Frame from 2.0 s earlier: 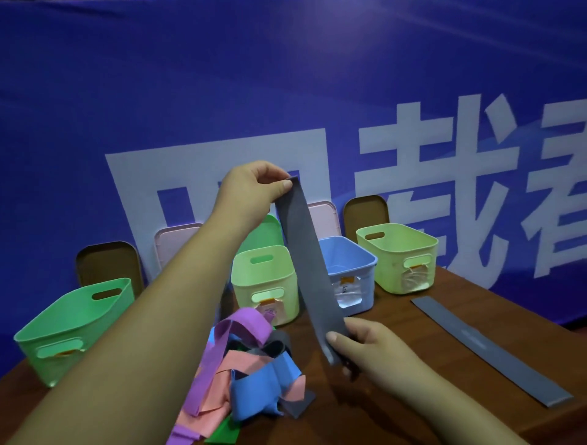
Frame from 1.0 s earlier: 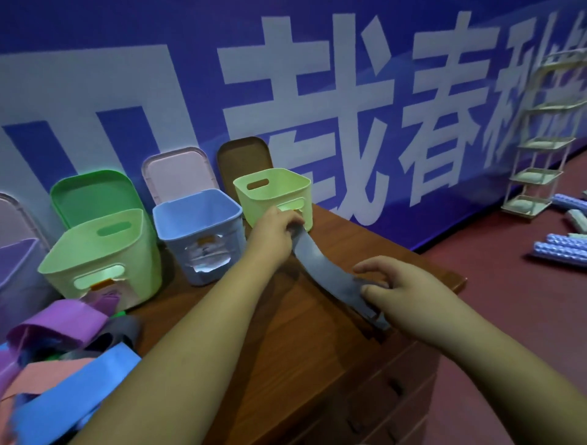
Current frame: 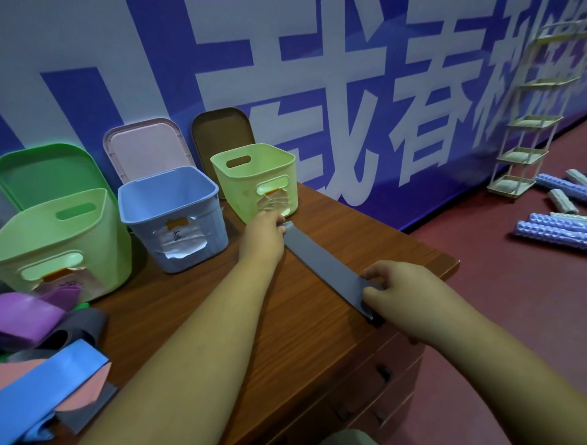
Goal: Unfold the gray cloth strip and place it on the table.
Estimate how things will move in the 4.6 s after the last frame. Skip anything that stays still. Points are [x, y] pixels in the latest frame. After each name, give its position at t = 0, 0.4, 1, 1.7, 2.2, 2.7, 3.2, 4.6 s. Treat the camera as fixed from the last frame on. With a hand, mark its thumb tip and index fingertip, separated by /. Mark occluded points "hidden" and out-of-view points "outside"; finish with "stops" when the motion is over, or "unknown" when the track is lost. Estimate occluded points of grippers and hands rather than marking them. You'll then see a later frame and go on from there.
gray cloth strip: [327, 268] [324, 265] [323, 264] [335, 251] stops
gray cloth strip: [73, 330] [73, 330] [73, 330] [73, 330] [73, 330] [73, 330] [79, 312] [42, 346]
left hand: [281, 223]/[282, 216] [276, 222]/[279, 217] [274, 220]/[273, 223] [197, 278]/[201, 290] [36, 354]/[25, 359] [46, 343]/[62, 329] [43, 345]/[57, 326] outside
right hand: [367, 286]/[358, 270] [361, 280]/[357, 269] [358, 279]/[358, 271] [249, 299]/[263, 284] [75, 334]/[88, 335] [90, 321]/[94, 316] [112, 286]/[102, 296] [37, 333]/[66, 331]

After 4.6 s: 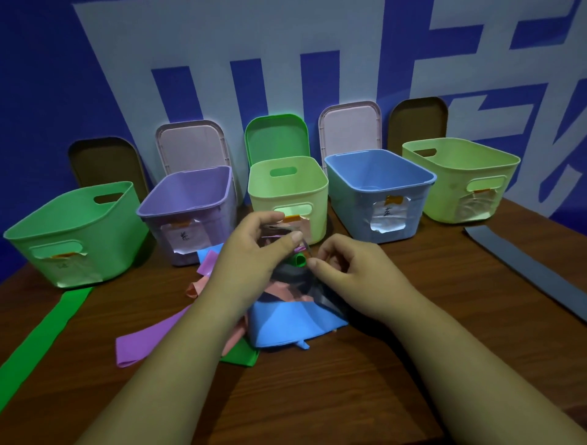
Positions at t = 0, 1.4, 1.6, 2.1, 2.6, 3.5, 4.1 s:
gray cloth strip: [307, 271] [311, 264] [313, 232] [310, 258] [325, 245] [326, 274] [335, 188]
left hand: [299, 233]/[288, 214] [289, 245]/[304, 238] [269, 227]/[279, 221] [294, 226]/[303, 227] [303, 250]/[303, 237] [334, 262]/[332, 254] [330, 97]/[327, 91]
right hand: [310, 260]/[322, 266] [325, 265]/[327, 273] [350, 244]/[350, 251] [320, 253]/[333, 261] [367, 225]/[347, 223] [358, 232]/[343, 220] [353, 216]/[337, 232]

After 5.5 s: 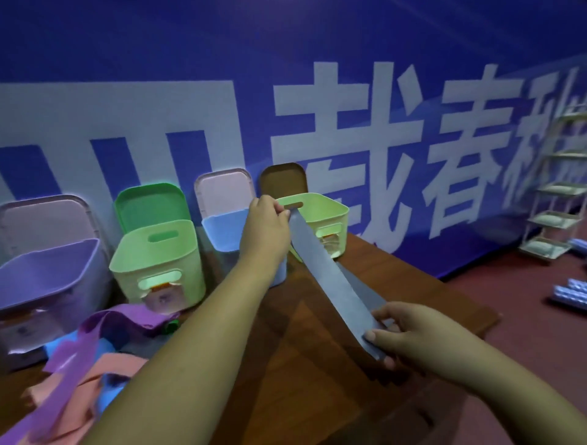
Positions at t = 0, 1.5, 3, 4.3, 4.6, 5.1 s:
gray cloth strip: [333, 283] [379, 309] stops
gray cloth strip: [147, 346] [147, 346] [189, 348] [219, 362] [211, 374] [210, 373]
left hand: [283, 207]/[281, 212] [330, 259]/[328, 265] [173, 352]/[183, 315] [137, 391]/[169, 371] [165, 358]/[181, 334] [165, 341]/[173, 334]
right hand: [365, 327]/[367, 312] [426, 319]/[417, 325] [208, 326]/[212, 339] [252, 286]/[250, 301] [237, 293]/[232, 305] [233, 295]/[229, 307]

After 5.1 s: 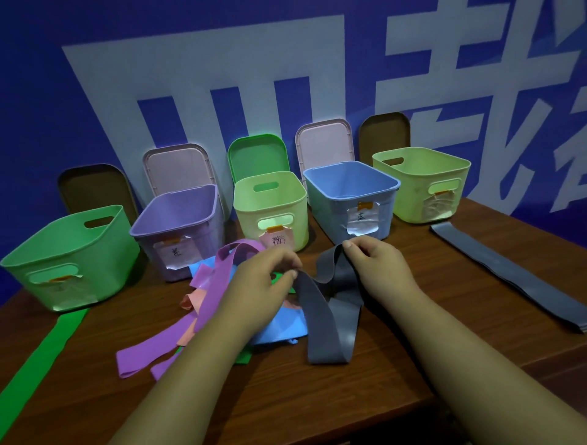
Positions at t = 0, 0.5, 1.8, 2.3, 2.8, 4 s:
gray cloth strip: [330, 307] [326, 230] [361, 230] [476, 254] [483, 270] [477, 269]
left hand: [291, 273]/[300, 267] [311, 146]/[326, 131] [332, 160]/[340, 145] [425, 207]/[433, 188] [441, 222]/[450, 212] [436, 224]/[439, 218]
right hand: [347, 241]/[342, 252] [347, 233]/[331, 254] [398, 254]/[397, 255] [538, 263]/[554, 281] [547, 278]/[553, 282] [556, 282]/[558, 288]

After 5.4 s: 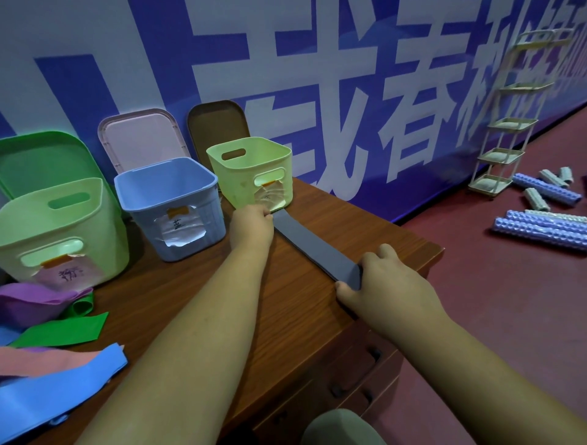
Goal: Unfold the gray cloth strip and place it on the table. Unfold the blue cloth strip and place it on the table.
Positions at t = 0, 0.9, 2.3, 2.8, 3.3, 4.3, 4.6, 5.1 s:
blue cloth strip: [57, 392] [57, 392] [42, 398] [28, 373] [40, 379] [29, 380] [7, 354] [82, 342]
blue cloth strip: hidden hidden hidden [7, 426] [7, 426] outside outside outside
left hand: [267, 214]/[271, 214] [132, 281]/[138, 297] outside outside outside outside outside outside/[6, 392]
right hand: [335, 278]/[362, 271] [197, 292]/[217, 293] [100, 317]/[100, 326] [78, 319]/[88, 336] [45, 340]/[99, 346] [29, 354]/[49, 357] [98, 293]/[104, 299] [117, 272]/[123, 284]

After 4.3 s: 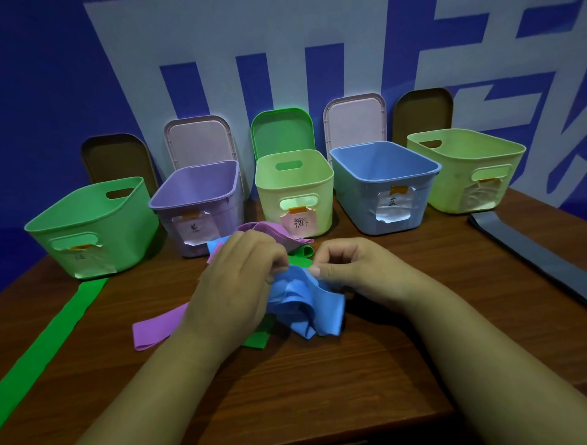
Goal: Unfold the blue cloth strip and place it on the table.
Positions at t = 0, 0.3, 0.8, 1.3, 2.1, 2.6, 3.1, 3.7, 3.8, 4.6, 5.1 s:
blue cloth strip: [303, 292] [296, 267] [328, 278] [329, 245] [321, 208] [321, 171] [313, 172] [299, 180] [299, 172] [440, 277] [455, 308]
blue cloth strip: [298, 321] [301, 307] [305, 318] [341, 294] stops
left hand: [266, 268]/[277, 263] [250, 249]/[253, 244] [294, 315]/[300, 294] [374, 309]/[362, 281] [311, 141]/[308, 128] [318, 56]/[314, 53] [290, 44]/[288, 48] [259, 60]/[262, 58] [248, 57]/[252, 54] [382, 185]/[385, 184] [397, 227]/[397, 234]
right hand: [311, 273]/[319, 281] [340, 243]/[345, 250] [358, 230]/[362, 242] [344, 239]/[348, 245] [346, 209]/[331, 234] [321, 235]/[306, 231] [314, 248]/[305, 247] [314, 255]/[304, 254] [316, 248]/[307, 248] [499, 348]/[516, 347] [521, 372]/[516, 312]

